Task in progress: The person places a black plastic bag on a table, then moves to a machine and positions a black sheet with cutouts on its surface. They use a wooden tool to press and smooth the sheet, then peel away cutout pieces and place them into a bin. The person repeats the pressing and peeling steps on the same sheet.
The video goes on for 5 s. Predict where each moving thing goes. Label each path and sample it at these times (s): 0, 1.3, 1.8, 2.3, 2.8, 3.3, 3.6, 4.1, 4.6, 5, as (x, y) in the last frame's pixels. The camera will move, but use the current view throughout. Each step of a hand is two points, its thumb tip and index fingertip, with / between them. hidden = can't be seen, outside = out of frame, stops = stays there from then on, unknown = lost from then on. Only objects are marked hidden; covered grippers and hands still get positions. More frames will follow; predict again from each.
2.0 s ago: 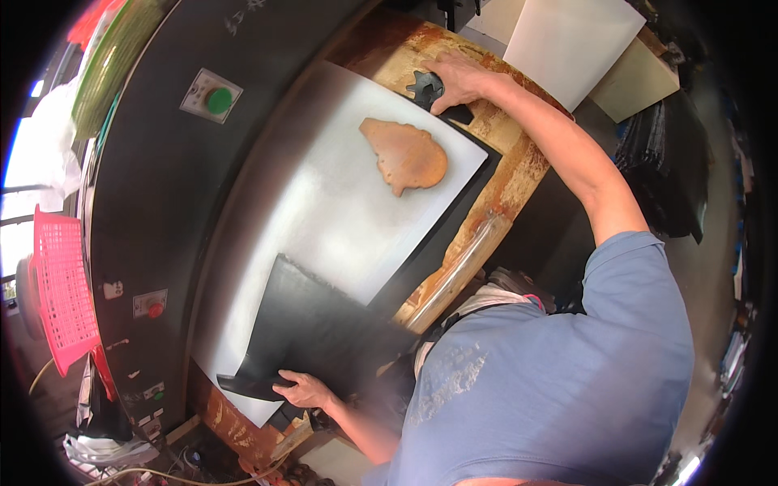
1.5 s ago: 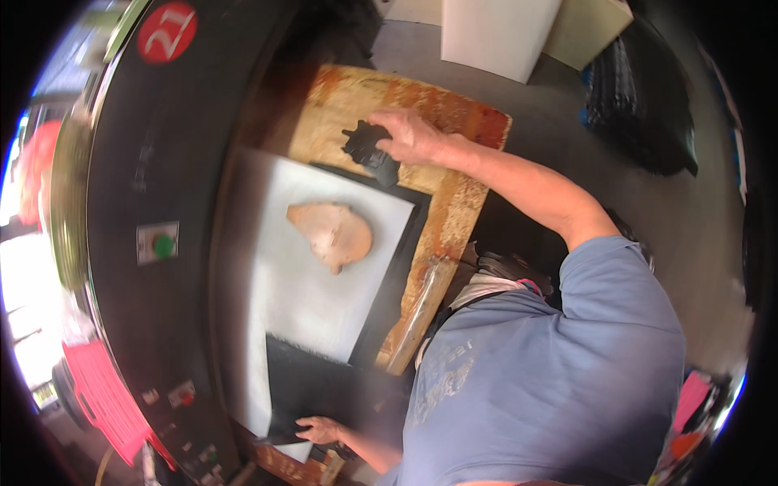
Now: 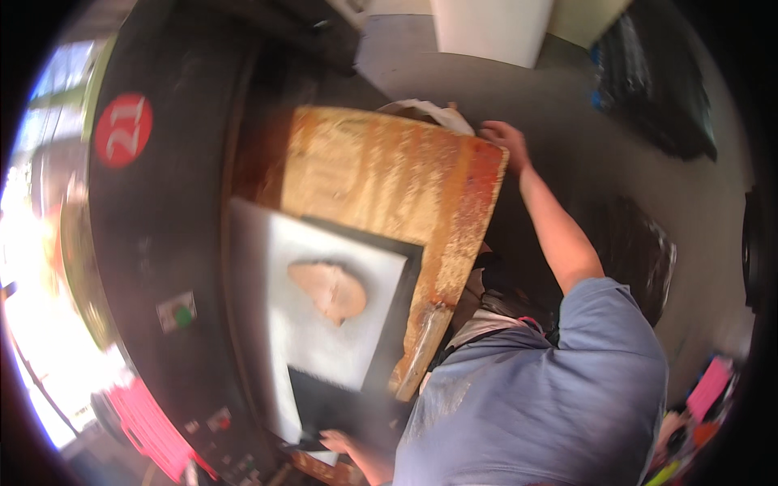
black sheet with cutouts: (340, 411) (344, 424) (329, 462) outside (465, 475) outside (339, 357) (336, 382) stops
wooden cutting die: (331, 289) (378, 184) hidden hidden hidden hidden (393, 177) stops
left hand: (320, 431)/(321, 434) outside (395, 465)/(369, 461) (338, 411)/(331, 376) (405, 429)/(409, 410) outside (314, 413)/(312, 413) (312, 420)/(306, 420) (300, 409)/(282, 410) (300, 410)/(280, 409)
right hand: (483, 129)/(483, 123) (377, 186)/(373, 140) (352, 454)/(343, 449) unknown

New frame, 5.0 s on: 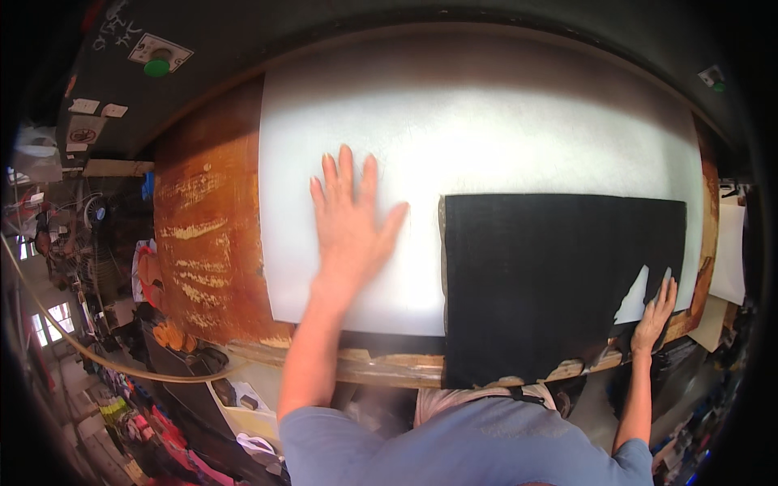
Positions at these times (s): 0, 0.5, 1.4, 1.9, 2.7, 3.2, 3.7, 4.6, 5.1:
black sheet with cutouts: (553, 279) (553, 279) (553, 279) (561, 286) (628, 369) (598, 312) (596, 323) (589, 309) (612, 284)
left hand: (397, 202)/(367, 153) (342, 58)/(318, 43) (432, 98)/(413, 59) (488, 249)/(508, 203) (577, 435)/(592, 432) (588, 301)/(601, 239) (562, 318)/(596, 267) (518, 337)/(504, 359) (504, 297)/(492, 284)
right hand: (654, 302)/(666, 279) (653, 308)/(666, 284) (651, 307)/(665, 283) (649, 305)/(664, 280) (675, 312)/(687, 287) (686, 320)/(681, 314) (685, 328)/(679, 330) (678, 320)/(673, 323) (716, 308)/(712, 312)

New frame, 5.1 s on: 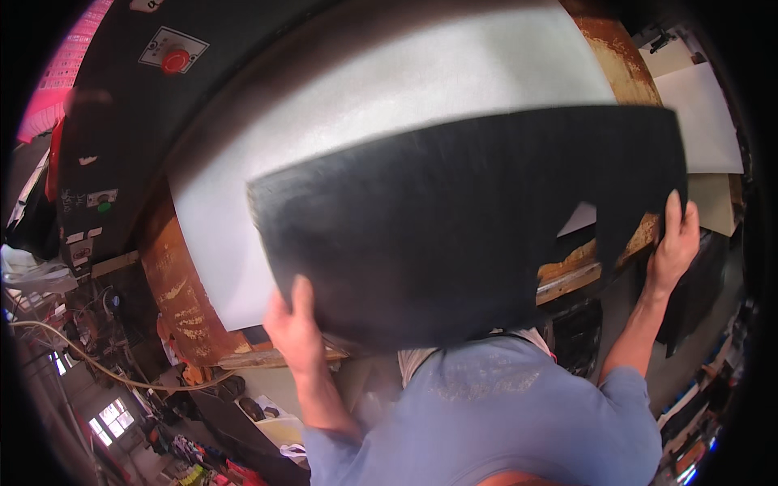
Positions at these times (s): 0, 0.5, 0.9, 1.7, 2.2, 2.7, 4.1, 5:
black sheet with cutouts: (462, 225) (432, 193) (429, 187) (445, 187) stops
wooden cutting die: (655, 172) (655, 172) (655, 172) (654, 151) (654, 158) (668, 159) (448, 170) (443, 156)
worn wooden sliding press table: (334, 350) (334, 350) (334, 350) (334, 350) (334, 350) (334, 350) (334, 350) (469, 291)
left hand: (297, 279)/(300, 270) (306, 205)/(294, 203) (289, 182)/(276, 178) (356, 193)/(329, 171) (349, 193)/(326, 170) (346, 188)/(323, 165) (374, 257)/(379, 243) (440, 279)/(433, 279)
right hand: (671, 197)/(666, 204) (574, 111)/(582, 91) (562, 97)/(565, 76) (640, 157)/(656, 137) (639, 187)/(659, 149) (659, 171)/(672, 153) (468, 230)/(490, 167) (450, 206)/(481, 148)

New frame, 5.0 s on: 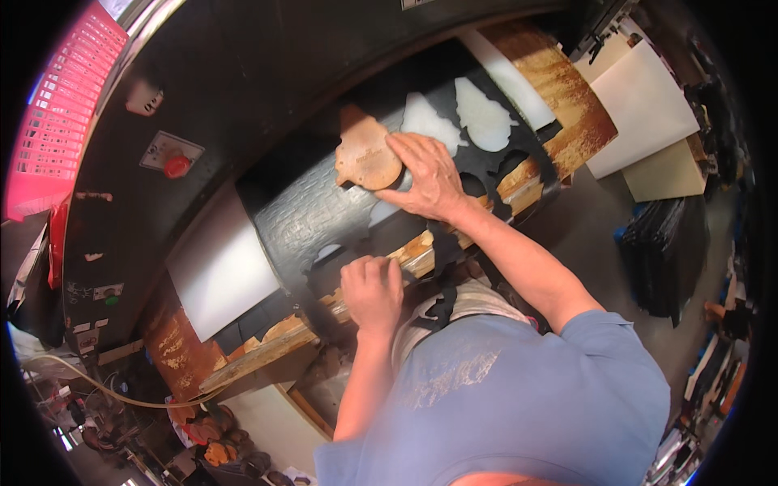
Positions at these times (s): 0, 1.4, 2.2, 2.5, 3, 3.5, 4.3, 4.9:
wooden cutting die: (367, 152) hidden (407, 127) (407, 127) (407, 127) (407, 127) (408, 101) (341, 165)
yellow-green air gun with hose: hidden (278, 393) (224, 464) (73, 418) (55, 273) (61, 308) stops
worn wooden sliding press table: (413, 255) (305, 290) (304, 316) (359, 252) stops
left hand: (392, 262)/(384, 261) (269, 377)/(261, 385) (210, 440)/(222, 432) unknown
right hand: (382, 191)/(392, 134) (491, 144)/(495, 143) (516, 154)/(520, 157) (517, 151)/(521, 156) (514, 162)/(517, 163) (515, 166)/(519, 166) (414, 127)/(408, 83) (351, 200)/(326, 154)

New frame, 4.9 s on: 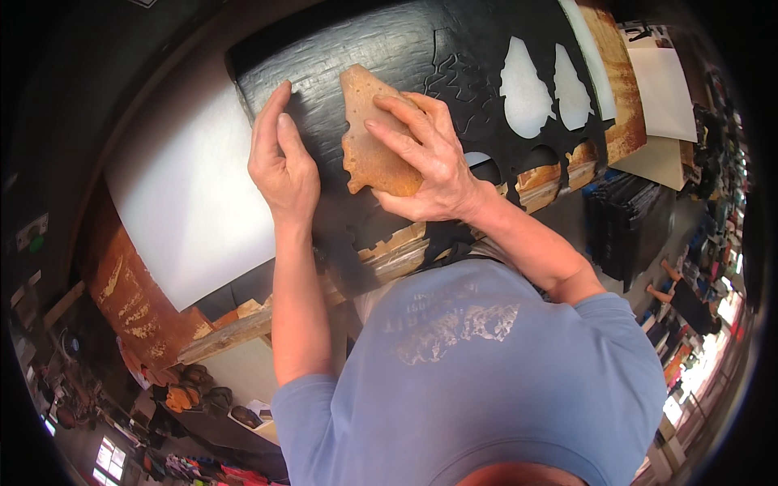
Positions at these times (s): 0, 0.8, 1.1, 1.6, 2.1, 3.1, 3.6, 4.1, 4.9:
wooden cutting die: (379, 136) (376, 115) (373, 110) (359, 122) (368, 137) (384, 165) (391, 220) (367, 201) (308, 216)
worn wooden sliding press table: (399, 253) (399, 253) (399, 253) (423, 209) (424, 159) (396, 316) stops
left hand: (286, 115)/(288, 86) (257, 120)/(266, 98) (400, 235)/(398, 242) (383, 205)/(375, 221) (359, 152)/(342, 170) (376, 259)/(371, 258) (326, 263)/(314, 248) (309, 273)/(293, 259) (308, 276)/(275, 265)
right hand: (386, 184)/(367, 126) (386, 172)/(401, 100) (381, 166)/(398, 93) (622, 52)/(614, 52) (528, 83)/(535, 91) (410, 211)/(430, 147) (397, 260)/(396, 183) (377, 243)/(350, 170) (351, 210)/(286, 219)

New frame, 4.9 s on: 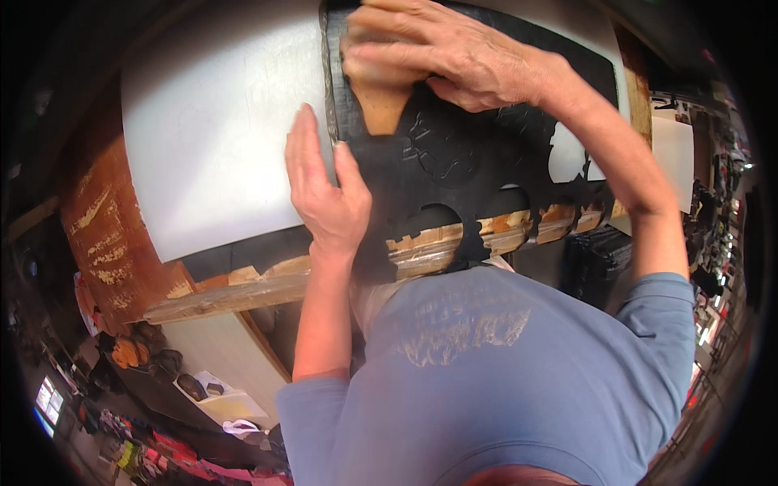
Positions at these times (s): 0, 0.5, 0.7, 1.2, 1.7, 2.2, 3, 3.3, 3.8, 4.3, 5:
wooden cutting die: (383, 67) (380, 65) (376, 64) (372, 64) (372, 64) (372, 64) (372, 64) (357, 45) (381, 37) (475, 31) (480, 43)
worn wooden sliding press table: (425, 253) (425, 253) (425, 253) (412, 250) (437, 220) (447, 227) (413, 247) stops
left hand: (340, 149)/(310, 113) (392, 145)/(359, 101) (385, 142)/(353, 98) (353, 228)/(351, 223) (341, 210)/(331, 208) (343, 206)/(335, 205) (336, 191)/(327, 168) (320, 116)/(313, 76) (326, 120)/(320, 79) (328, 118)/(325, 78) (431, 82)/(450, 41)
right hand: (430, 84)/(368, 47) (421, 89)/(403, 35) (412, 86)/(397, 28) (517, 125)/(515, 118) (670, 121)/(655, 118) (568, 161)/(565, 167) (483, 137)/(495, 108) (331, 98)/(363, 27) (357, 81)/(393, 12) (457, 57)/(495, 8) (534, 41)/(525, 28)

